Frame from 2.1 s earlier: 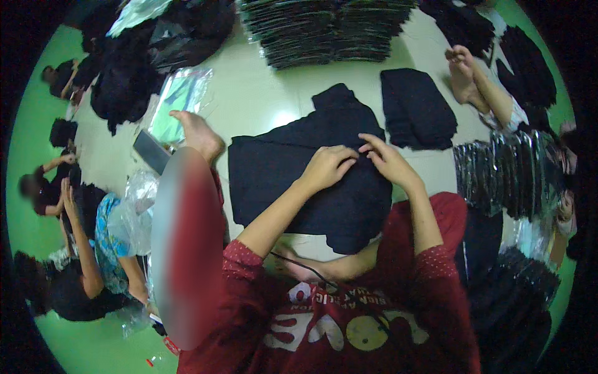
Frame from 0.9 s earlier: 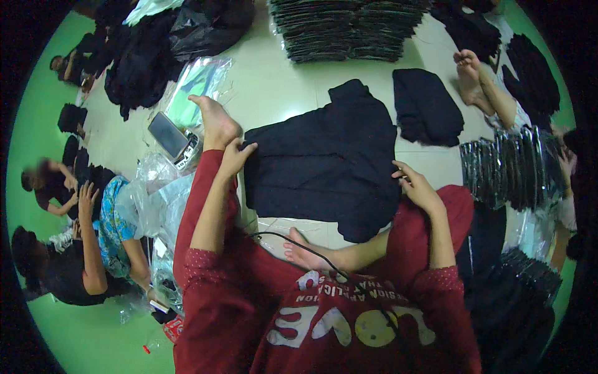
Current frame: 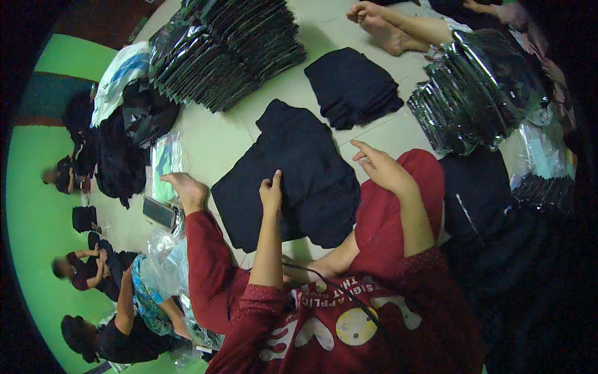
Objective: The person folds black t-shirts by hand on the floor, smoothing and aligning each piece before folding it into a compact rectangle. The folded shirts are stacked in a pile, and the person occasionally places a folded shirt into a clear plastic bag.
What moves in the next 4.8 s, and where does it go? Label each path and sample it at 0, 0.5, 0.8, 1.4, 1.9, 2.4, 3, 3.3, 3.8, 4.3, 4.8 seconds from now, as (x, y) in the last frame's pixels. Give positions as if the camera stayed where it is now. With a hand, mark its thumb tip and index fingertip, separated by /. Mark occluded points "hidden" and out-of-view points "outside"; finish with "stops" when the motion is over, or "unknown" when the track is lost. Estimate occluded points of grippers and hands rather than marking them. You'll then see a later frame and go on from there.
black t-shirt: (306, 166) (331, 84) (349, 77) stops
black t-shirt: (238, 201) (238, 201) (238, 201) (238, 201) (280, 186) (283, 190) (285, 181) (286, 175) (299, 170) (286, 185) (292, 184)
left hand: (275, 173)/(269, 180) (324, 42)/(308, 48) (313, 86)/(301, 76) (323, 238)/(325, 235) (335, 239)/(336, 232) (291, 228)/(290, 219) (231, 225)/(230, 219) (243, 162)/(242, 158) (267, 107)/(266, 113) (307, 176)/(312, 166) (233, 182)/(233, 171)
right hand: (362, 163)/(353, 142) (387, 158)/(383, 131) (390, 156)/(384, 128) (381, 156)/(370, 132) (337, 204)/(319, 189) (346, 223)/(328, 211) (333, 152)/(314, 141) (331, 149)/(314, 133) (334, 167)/(320, 155) (332, 140)/(319, 123) (315, 143)/(294, 136)

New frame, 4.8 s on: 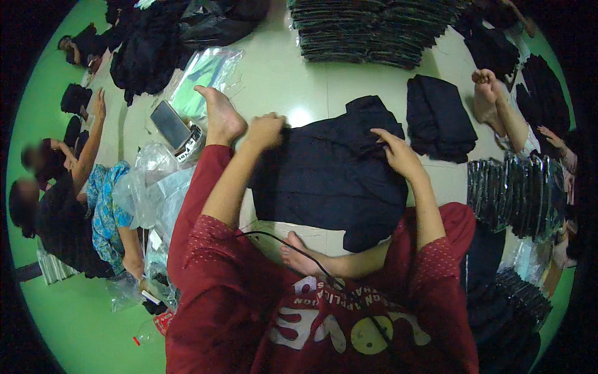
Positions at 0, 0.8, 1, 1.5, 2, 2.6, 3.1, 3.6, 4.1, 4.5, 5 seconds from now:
black t-shirt: (332, 168) (330, 173) (333, 169) (364, 162) (390, 152) (447, 112) stops
black t-shirt: hidden hidden hidden (281, 169) (281, 169) (281, 169) (337, 167) (335, 169) (332, 174) (352, 176) (332, 126)
left hand: (276, 134)/(281, 123) (261, 156)/(250, 152) (260, 151)/(251, 148) (350, 141)/(330, 138) (403, 144)/(392, 128) (425, 107)/(422, 95) (349, 239)/(354, 233) (360, 229)/(360, 218) (355, 232)/(359, 222) (225, 196)/(227, 186) (175, 90)/(190, 69)
right hand: (386, 148)/(373, 129) (414, 190)/(410, 170) (422, 192)/(420, 170) (424, 192)/(425, 167) (417, 191)/(420, 170) (420, 194)/(422, 172) (421, 192)/(422, 172) (425, 198)/(426, 174) (376, 233)/(365, 210) (469, 215)/(464, 183) (502, 52)/(482, 16)

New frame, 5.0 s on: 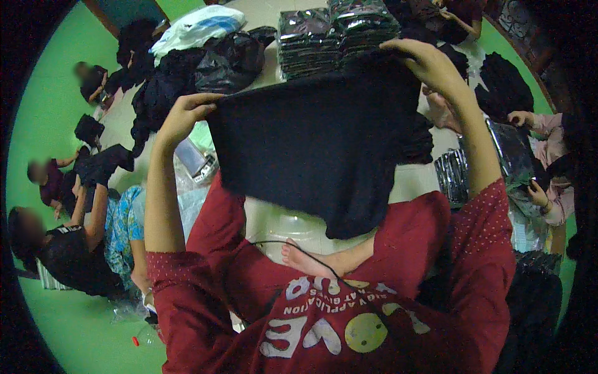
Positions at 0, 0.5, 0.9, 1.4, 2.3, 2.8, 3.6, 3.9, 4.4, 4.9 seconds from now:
black t-shirt: (313, 140) (327, 135) (322, 180) (325, 177) (321, 182) (321, 185) (323, 186) (336, 181) (343, 176) (316, 185)
left hand: (213, 110)/(222, 99) (244, 171)/(252, 163) (261, 225)/(265, 217) (270, 178)/(266, 174) (352, 173)/(354, 168) (261, 169)/(265, 161) (266, 179)/(253, 182) (300, 155)/(287, 157) (379, 192)/(372, 173) (307, 188)/(292, 179)
right hand: (404, 57)/(385, 40) (399, 166)/(386, 148) (374, 229)/(364, 217) (371, 154)/(363, 139) (366, 164)/(359, 148) (362, 161)/(350, 150) (376, 198)/(369, 184) (389, 196)/(385, 180) (392, 191)/(389, 174) (385, 195)/(384, 178)

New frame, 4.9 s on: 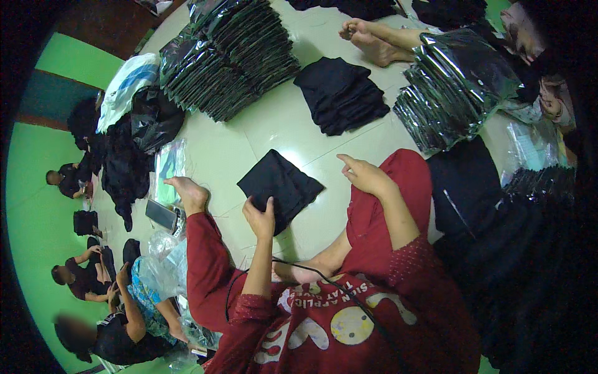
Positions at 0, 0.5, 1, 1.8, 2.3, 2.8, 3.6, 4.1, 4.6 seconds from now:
black t-shirt: (280, 189) (282, 161) (337, 86) (338, 91) stops
bundle of black t-shirts: (463, 185) (463, 185) (463, 185) (463, 185) (461, 183) (463, 181) (468, 194) (437, 202) (277, 182)
left hand: (270, 199)/(253, 196) (275, 147)/(266, 138) (297, 77)/(290, 82) (391, 111)/(386, 99) (441, 198)/(426, 203) (451, 191)/(435, 187) (469, 208)/(453, 185) (404, 234)/(382, 187) (232, 207)/(232, 205)
right hand: (348, 174)/(340, 155) (341, 178)/(334, 161) (328, 191)/(319, 177) (302, 185)/(292, 173) (315, 196)/(315, 185) (320, 197)/(319, 186) (324, 196)/(322, 184) (327, 193)/(325, 182) (340, 183)/(334, 175)

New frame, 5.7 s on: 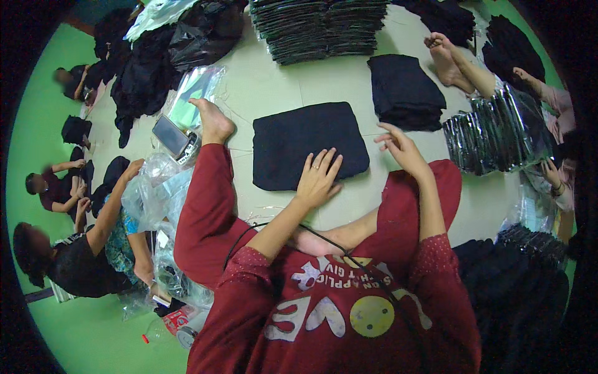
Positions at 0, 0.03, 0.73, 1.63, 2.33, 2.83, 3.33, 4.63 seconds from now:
bundle of black t-shirts: (308, 144) (308, 144) (307, 148) (307, 139) (263, 105) (242, 65) (314, 113) (316, 152)
left hand: (337, 185)/(338, 156) (338, 184)/(338, 154) (329, 142)/(324, 135) (269, 163)/(259, 147) (136, 103)/(138, 72) (200, 150)/(179, 118) (298, 101)/(294, 94) (272, 135)/(274, 136)
right hand: (385, 144)/(377, 126) (385, 139)/(377, 121) (336, 151)/(323, 120) (359, 148)/(336, 134) (392, 23)/outside (319, 11)/outside (335, 110)/(333, 76) (341, 177)/(334, 154)

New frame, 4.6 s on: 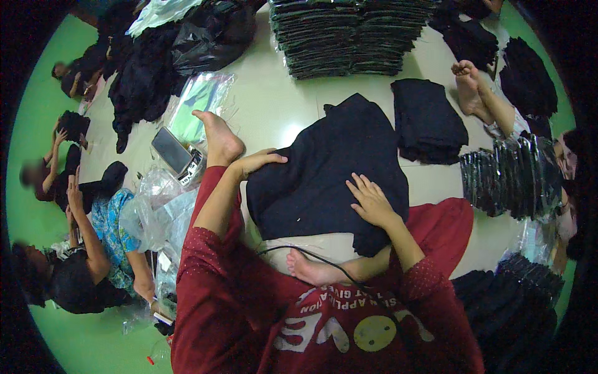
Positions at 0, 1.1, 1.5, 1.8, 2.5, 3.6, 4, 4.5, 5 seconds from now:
bundle of black t-shirts: (329, 178) (330, 163) stops
left hand: (284, 160)/(285, 158) (364, 122)/(354, 95) (380, 199)/(378, 176) (301, 179)/(282, 162) (352, 251)/(355, 242) (354, 256)/(359, 248) (358, 249)/(360, 245) (366, 235)/(371, 230) (309, 212)/(311, 205)
right hand: (353, 207)/(348, 182) (347, 226)/(344, 194) (375, 241)/(368, 218) (379, 197)/(372, 179) (405, 213)/(402, 189) (371, 230)/(370, 204) (375, 230)/(375, 203) (376, 233)/(375, 200) (381, 240)/(370, 227)

